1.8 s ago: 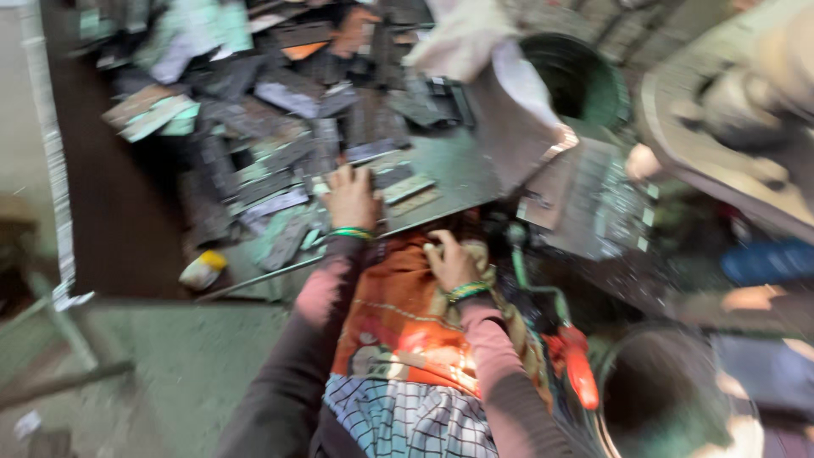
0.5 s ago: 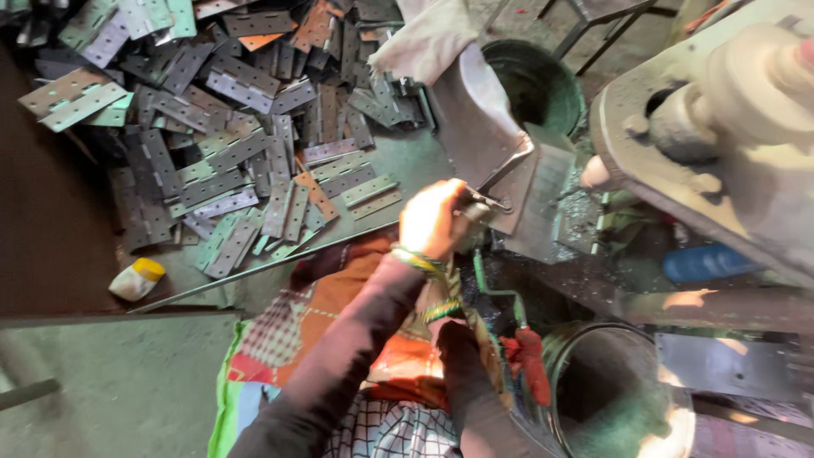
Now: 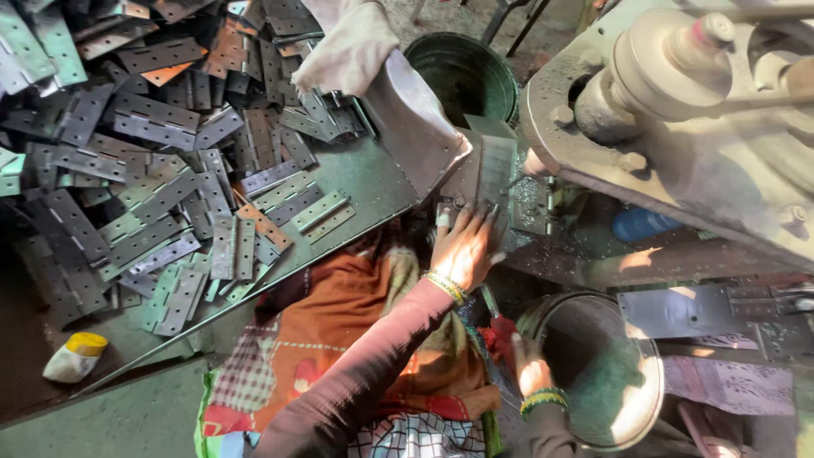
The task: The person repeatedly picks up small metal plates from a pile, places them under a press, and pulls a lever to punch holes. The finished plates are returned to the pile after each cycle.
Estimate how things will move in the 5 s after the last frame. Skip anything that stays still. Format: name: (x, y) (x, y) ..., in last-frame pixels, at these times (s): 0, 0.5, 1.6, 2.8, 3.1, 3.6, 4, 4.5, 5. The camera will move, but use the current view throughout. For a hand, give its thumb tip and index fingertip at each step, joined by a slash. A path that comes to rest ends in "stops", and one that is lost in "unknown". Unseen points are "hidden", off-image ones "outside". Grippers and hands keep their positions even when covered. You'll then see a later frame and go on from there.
red-handled metal lever: (505, 338) (509, 332) (519, 328) (518, 328) (508, 331) (500, 330) (517, 315) (514, 318) (524, 314)
gray steel hinge: (486, 221) (489, 204) (492, 209) (495, 181) (496, 177) (496, 164) (489, 220) (508, 200) (486, 215)
left hand: (497, 252)/(487, 218) (506, 237)/(492, 197) (489, 241)/(489, 219) (488, 211)/(491, 185) (489, 209)/(493, 182) (493, 195)/(493, 171) (502, 253)/(487, 212) (510, 221)/(506, 203) (501, 248)/(488, 212)
right hand: (509, 332)/(517, 328) (487, 332)/(506, 330) (503, 333)/(502, 320) (497, 324)/(522, 323) (486, 327)/(494, 333) (481, 328)/(500, 326) (502, 323)/(516, 317) (496, 318)/(523, 310) (506, 325)/(507, 315)

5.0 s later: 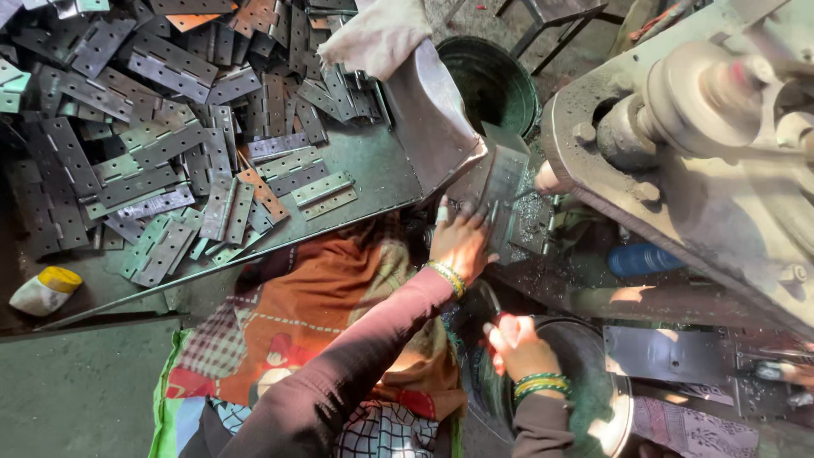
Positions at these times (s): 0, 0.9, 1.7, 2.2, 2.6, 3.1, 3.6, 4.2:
red-handled metal lever: (507, 328) (496, 343) (481, 345) (479, 344) (495, 341) (488, 334) (487, 334) (484, 341)
gray steel hinge: (487, 224) (500, 207) (501, 191) (505, 176) (512, 148) hidden hidden hidden
gray steel hinge: (228, 209) (228, 209) (228, 209) (228, 209) (228, 209) (228, 209) (238, 193) (481, 230)
left hand: (496, 260)/(490, 222) (490, 232)/(495, 212) (490, 232)/(492, 209) (494, 222)/(495, 202) (498, 223)/(497, 192) (327, 225)/(315, 201) (261, 206)/(226, 198) (489, 243)/(468, 214)
right hand: (488, 337)/(490, 327) (478, 338)/(502, 341) (461, 337)/(477, 340) (458, 337)/(473, 345) (472, 332)/(478, 345) (464, 330)/(468, 345) (466, 331)/(485, 338) (463, 335)/(490, 334)

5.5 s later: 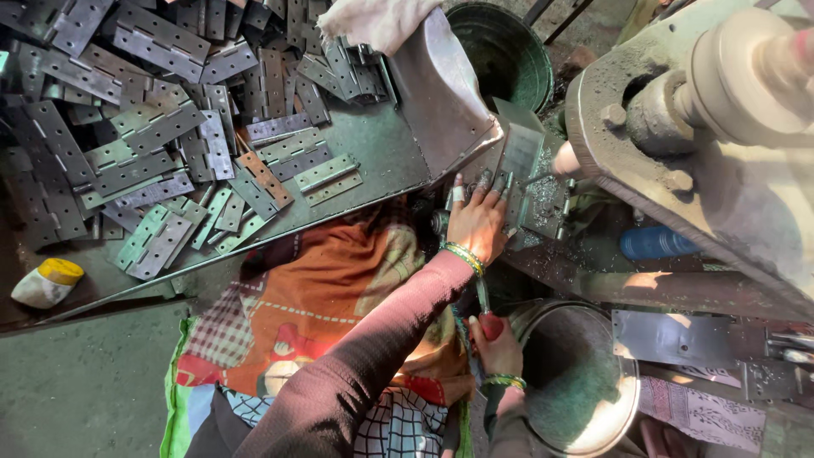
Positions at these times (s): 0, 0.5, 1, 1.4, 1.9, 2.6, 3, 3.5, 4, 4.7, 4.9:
red-handled metal lever: (491, 328) (510, 322) (514, 316) (507, 324) (489, 326) (489, 326) (492, 329) (507, 325) (507, 323) (503, 320) (503, 317)
gray steel hinge: (505, 200) (506, 199) (509, 204) (509, 203) (503, 197) (504, 198) (509, 186) (513, 169) (516, 161) (506, 215) (503, 239)
left hand: (503, 235)/(503, 196) (502, 241)/(504, 196) (503, 240)/(503, 205) (498, 236)/(501, 206) (498, 234)/(502, 202) (495, 232)/(497, 210) (500, 215)/(504, 194) (497, 200)/(505, 182) (500, 198)/(506, 175) (500, 253)/(499, 212) (483, 252)/(498, 240)
right hand: (476, 321)/(490, 321) (495, 329)/(491, 318) (494, 319)/(511, 319) (482, 321)/(495, 327) (467, 319)/(480, 321) (470, 318)/(483, 321) (478, 318)/(490, 325) (483, 323)/(504, 326) (484, 322)/(502, 336) (480, 316)/(502, 323) (480, 313)/(502, 322)

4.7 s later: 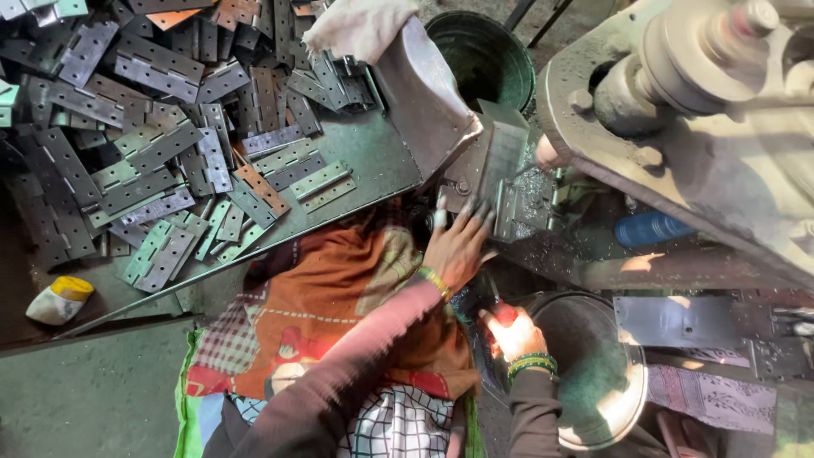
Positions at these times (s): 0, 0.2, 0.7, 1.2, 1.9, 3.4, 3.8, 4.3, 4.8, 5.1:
red-handled metal lever: (505, 317) (505, 314) (500, 318) (516, 313) (511, 323) (496, 324) (490, 324) (509, 319) (512, 312) (488, 323)
gray steel hinge: (497, 211) (496, 234) (501, 208) (493, 203) (498, 201) (494, 195) (500, 183) (499, 168) (503, 160) (502, 154)
left hand: (495, 249)/(491, 210) (478, 250)/(492, 236) (521, 241)/(512, 211) (501, 234)/(494, 200) (493, 236)/(495, 201) (491, 226)/(490, 203) (492, 211)/(493, 194) (490, 197)/(493, 180) (491, 192)/(495, 174) (493, 194)/(498, 172)
right hand: (481, 314)/(504, 320) (481, 311)/(504, 319) (480, 314)/(504, 311) (493, 318)/(514, 316) (486, 318)/(510, 321) (473, 316)/(482, 321) (472, 315)/(487, 317) (485, 316)/(511, 320) (493, 313)/(517, 318) (467, 318)/(483, 322)

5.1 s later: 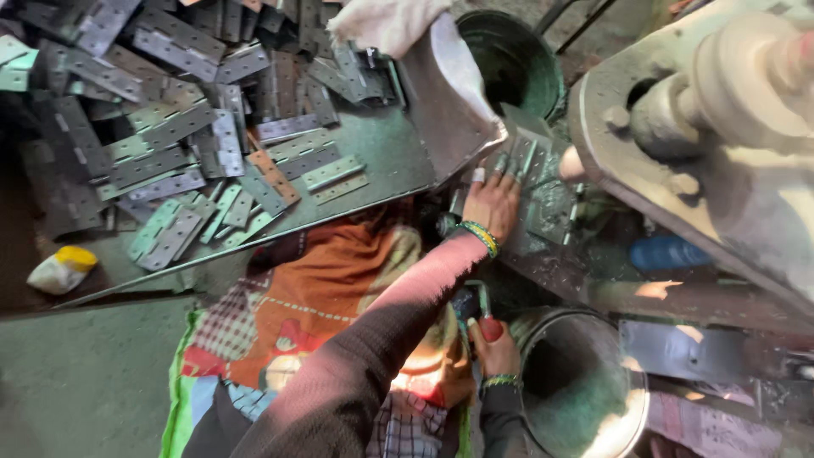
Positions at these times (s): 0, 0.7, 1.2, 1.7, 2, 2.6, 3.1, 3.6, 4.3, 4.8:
red-handled metal lever: (490, 331) (507, 321) (503, 324) (501, 320) (502, 320) (501, 324) (495, 326) (494, 327) (498, 335) (491, 333)
copper and gray hinge: (267, 182) (267, 182) (267, 182) (287, 182) (279, 189) (280, 191) (327, 166) (504, 217) (509, 209) (509, 202)
two-tone steel hinge: (304, 154) (304, 154) (304, 154) (320, 151) stops
left hand: (509, 200)/(516, 179) (458, 236)/(471, 212) (293, 183)/(266, 133) (301, 185)/(296, 169) (301, 196)/(282, 166) (302, 194)/(288, 168) (348, 162)/(347, 147) (507, 257)/(513, 220) (509, 238)/(506, 208) (496, 235)/(503, 212)
right hand: (470, 324)/(485, 328) (485, 319)/(504, 324) (482, 320)/(501, 326) (479, 315)/(499, 321) (480, 315)/(498, 323) (480, 318)/(497, 322) (473, 320)/(493, 322) (473, 322)/(493, 321) (476, 325)/(494, 329) (470, 324)/(489, 328)

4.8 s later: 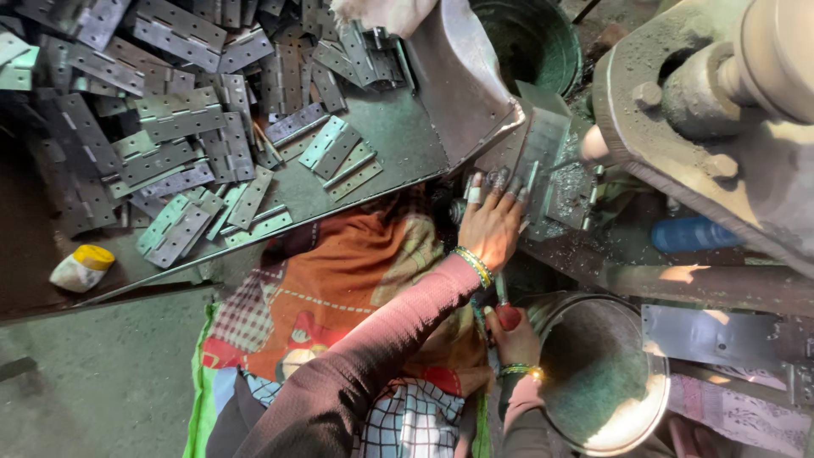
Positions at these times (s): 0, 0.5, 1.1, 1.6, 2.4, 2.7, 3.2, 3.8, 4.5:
red-handled metal lever: (507, 318) (505, 319) (511, 318) (518, 317) (510, 317) (528, 309) (520, 314) (521, 308) (529, 309)
copper and gray hinge: (525, 186) (533, 170) (536, 155) (535, 154) (539, 143) (540, 143) (541, 141) (543, 237) (520, 194)
left hand: (512, 220)/(519, 195) (525, 205)/(525, 180) (520, 189)/(526, 174) (517, 188)/(525, 168) (523, 177)/(530, 162) (522, 177)/(529, 155) (533, 177)/(534, 144) (523, 234)/(533, 223) (515, 225)/(520, 191)
right hand: (486, 310)/(505, 313) (491, 310)/(510, 312) (491, 308)/(513, 311) (496, 311)/(521, 314) (488, 307)/(507, 310) (505, 308)/(525, 320) (495, 309)/(504, 317) (499, 301)/(514, 317) (504, 315)/(520, 306)

